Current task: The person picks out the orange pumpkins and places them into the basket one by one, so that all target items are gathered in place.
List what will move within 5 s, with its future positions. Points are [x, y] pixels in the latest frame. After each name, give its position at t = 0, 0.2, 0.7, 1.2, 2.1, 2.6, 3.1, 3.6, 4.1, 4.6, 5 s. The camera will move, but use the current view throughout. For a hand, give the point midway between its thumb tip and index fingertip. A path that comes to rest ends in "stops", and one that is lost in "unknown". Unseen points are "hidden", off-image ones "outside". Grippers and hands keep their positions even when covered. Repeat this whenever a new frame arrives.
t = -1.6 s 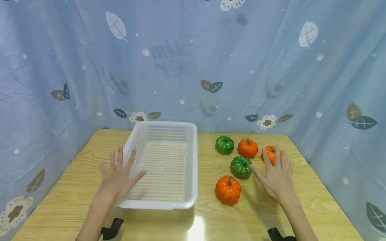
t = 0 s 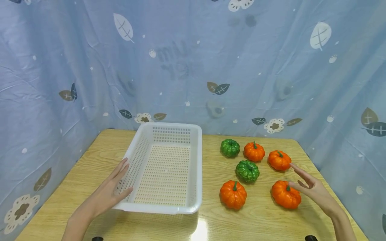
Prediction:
orange pumpkin: [286, 195] [286, 195] [286, 195] [282, 194] [281, 188] [278, 188] [268, 184] [251, 172] [238, 161] [219, 149] [205, 140]
right hand: [293, 175] [291, 179] [288, 186] [283, 190] [281, 184] [279, 184] [270, 183] [254, 172] [241, 158] [221, 146] [206, 137]

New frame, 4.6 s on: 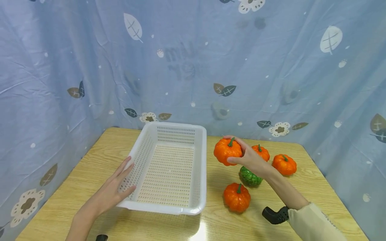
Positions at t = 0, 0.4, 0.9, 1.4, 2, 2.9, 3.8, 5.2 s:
orange pumpkin: [228, 151] [213, 141] [195, 133] [176, 122] [161, 125] [160, 138] [160, 145] [159, 147]
right hand: [227, 148] [211, 139] [193, 130] [174, 120] [157, 123] [158, 137] [157, 144] [160, 145]

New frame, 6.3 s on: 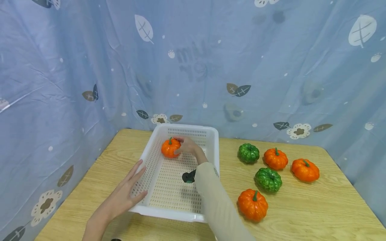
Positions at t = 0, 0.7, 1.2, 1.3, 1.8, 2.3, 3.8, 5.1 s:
right hand: [174, 145] [178, 136] [186, 133] [190, 135] [215, 150] [235, 173] [261, 191] [248, 205]

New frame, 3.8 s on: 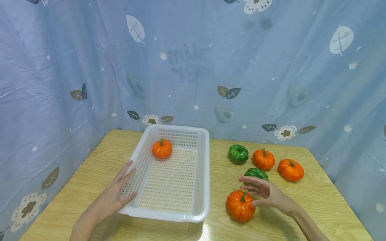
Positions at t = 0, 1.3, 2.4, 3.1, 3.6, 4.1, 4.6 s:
orange pumpkin: [241, 206] [239, 206] [240, 196] [236, 172] [218, 156] [201, 145] [191, 142]
right hand: [249, 191] [237, 204] [237, 194] [233, 168] [216, 152] [198, 142] [188, 140]

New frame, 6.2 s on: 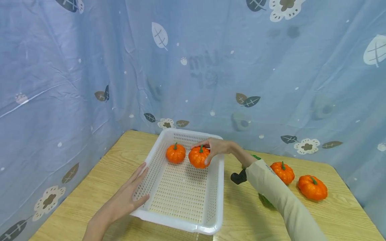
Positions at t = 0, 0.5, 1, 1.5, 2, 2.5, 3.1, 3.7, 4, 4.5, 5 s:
right hand: [199, 157] [199, 161] [201, 165] [202, 162] [203, 161] [204, 153] [230, 146] [282, 166] [308, 162] [312, 165] [317, 172]

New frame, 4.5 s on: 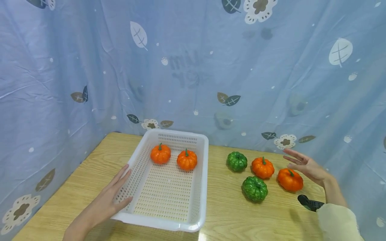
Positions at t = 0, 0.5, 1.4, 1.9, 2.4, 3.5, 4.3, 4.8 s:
orange pumpkin: [290, 180] [290, 180] [290, 180] [290, 190] [287, 191] [276, 193] [265, 189] [255, 185]
right hand: [289, 158] [293, 165] [297, 181] [292, 186] [288, 188] [277, 188] [267, 189] [255, 183]

